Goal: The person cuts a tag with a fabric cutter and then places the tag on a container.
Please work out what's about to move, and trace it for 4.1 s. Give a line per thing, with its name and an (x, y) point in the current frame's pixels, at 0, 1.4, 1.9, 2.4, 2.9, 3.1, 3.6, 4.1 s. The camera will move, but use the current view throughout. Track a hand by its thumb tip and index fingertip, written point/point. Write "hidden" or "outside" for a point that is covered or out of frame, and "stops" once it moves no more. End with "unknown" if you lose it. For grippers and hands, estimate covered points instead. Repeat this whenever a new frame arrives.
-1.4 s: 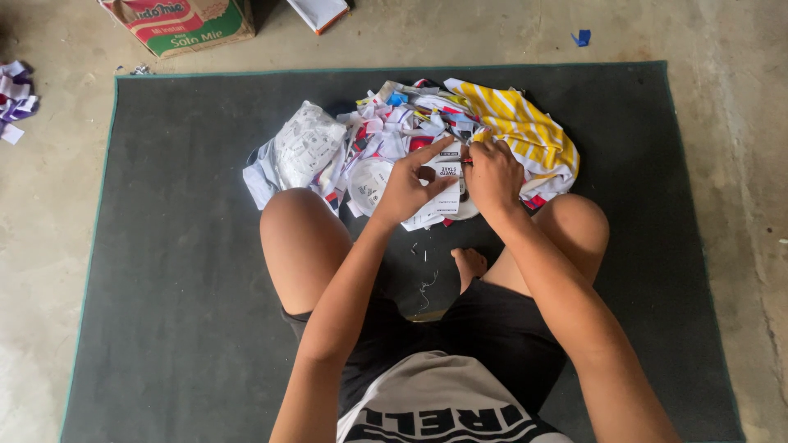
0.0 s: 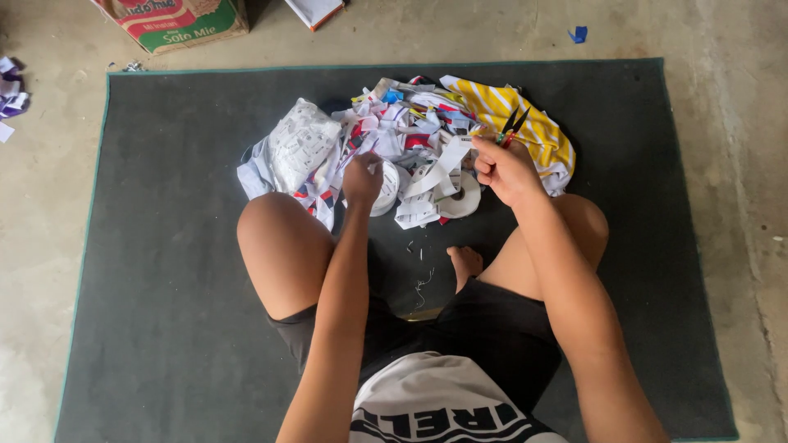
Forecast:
thread snips with black blades: (508, 130) (504, 130) (504, 135) (487, 145) (488, 136) (488, 138) (485, 134) (483, 149)
white printed tag ribbon: (438, 171) (433, 166) (438, 170) (446, 149) (424, 157) (423, 161) (428, 164) (442, 179)
left hand: (379, 166)/(381, 161) (357, 186)/(337, 192) (390, 167)/(380, 165) (446, 131)/(441, 94) (425, 148)/(418, 108) (422, 156)/(416, 113) (427, 160)/(423, 115) (446, 174)/(445, 124)
right hand: (471, 137)/(482, 144) (467, 142)/(475, 147) (468, 144)/(477, 148) (456, 155)/(463, 157) (466, 148)/(478, 153) (467, 138)/(477, 148) (461, 141)/(469, 139) (461, 146)/(480, 154)

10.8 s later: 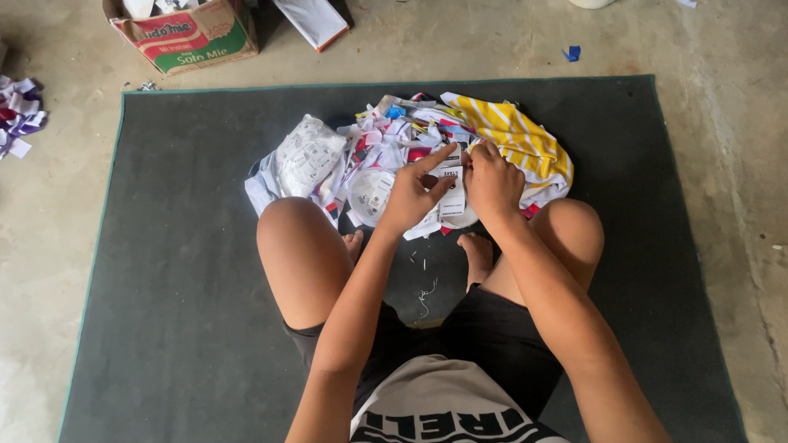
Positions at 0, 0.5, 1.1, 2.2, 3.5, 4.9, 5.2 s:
thread snips with black blades: (468, 164) (468, 164) (494, 150) (523, 143) (522, 141) (479, 170) (491, 162)
white printed tag ribbon: (452, 185) (450, 185) (449, 182) (455, 176) (446, 169) (437, 168) (433, 175)
left hand: (450, 181)/(455, 145) (449, 181)/(454, 146) (448, 179)/(452, 141) (375, 181)/(375, 178) (370, 192)/(367, 187) (431, 153)/(425, 116) (428, 163)/(425, 123)
right hand: (468, 165)/(474, 167) (469, 166)/(477, 165) (463, 147)/(475, 172) (488, 140)/(490, 151) (484, 138)/(486, 143) (449, 181)/(453, 186) (466, 164)/(463, 164)

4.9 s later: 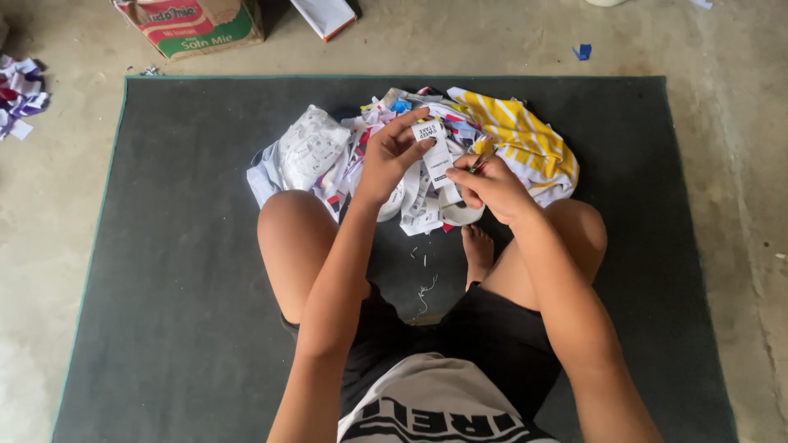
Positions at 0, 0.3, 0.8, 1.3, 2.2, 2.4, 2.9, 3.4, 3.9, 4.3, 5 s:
white printed tag ribbon: (437, 160) (433, 166) (451, 176) (452, 183) (456, 189) stops
left hand: (432, 144)/(427, 108) (429, 154)/(427, 114) (454, 175)/(463, 137) (451, 164)/(465, 134) (462, 179)/(470, 145) stops
right hand: (449, 173)/(453, 179) (466, 157)/(464, 157) (463, 163)/(462, 164) (481, 152)/(498, 159) (479, 164)/(487, 159) stops

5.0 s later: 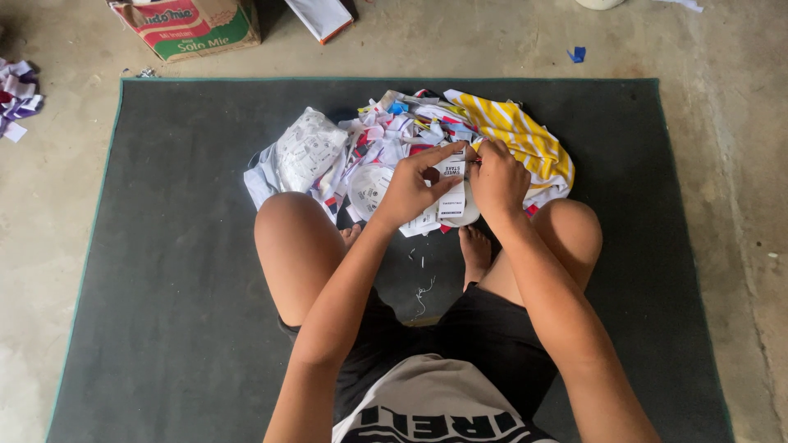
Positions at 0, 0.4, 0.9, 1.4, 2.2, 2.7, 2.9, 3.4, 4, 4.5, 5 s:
thread snips with black blades: (474, 160) (475, 161) (475, 160) (475, 160) (474, 160) (472, 161) (473, 162) (498, 149) (523, 142) stops
white printed tag ribbon: (452, 187) (453, 188) (453, 188) (453, 188) (454, 189) (455, 193) (455, 193) (449, 187) (447, 183) (443, 175) (439, 166)
left hand: (459, 179)/(464, 145) (459, 179)/(464, 145) (459, 178)/(464, 145) (460, 179)/(465, 145) (461, 180)/(466, 145) (462, 180)/(467, 145) (463, 182)/(468, 147) (458, 179)/(461, 140) (421, 166)/(416, 142) (370, 185)/(370, 181) (365, 191)/(362, 186)
right hand: (474, 163)/(479, 161) (472, 161)/(479, 161) (472, 159)/(480, 161) (472, 156)/(479, 160) (474, 158)/(479, 161) (476, 162)/(480, 163) (476, 161)/(481, 161) (468, 145)/(476, 166) (485, 138)/(484, 149) (485, 136)/(487, 152) (482, 132)/(486, 147)

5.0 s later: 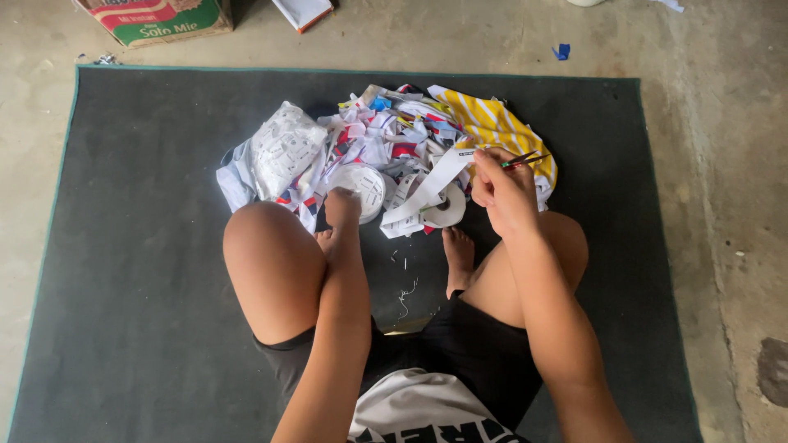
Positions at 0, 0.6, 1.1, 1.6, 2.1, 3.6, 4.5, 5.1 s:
thread snips with black blades: (516, 161) (512, 162) (504, 157) (471, 182) (481, 169) (484, 164) (472, 172) (462, 173)
white printed tag ribbon: (432, 186) (433, 188) (429, 187) (420, 170) (429, 174) (445, 196) stops
left hand: (352, 199)/(349, 194) (339, 198)/(318, 195) (411, 142)/(397, 136) (426, 154)/(409, 103) (426, 173)/(415, 116) (451, 197)/(459, 156) (442, 192)/(448, 148) (441, 196)/(449, 158)
right hand: (477, 152)/(481, 168) (476, 154)/(474, 161) (470, 153)/(467, 159) (429, 193)/(433, 197) (457, 163)/(451, 157) (454, 164)/(455, 170) (463, 174)/(480, 186) (461, 176)/(467, 179)

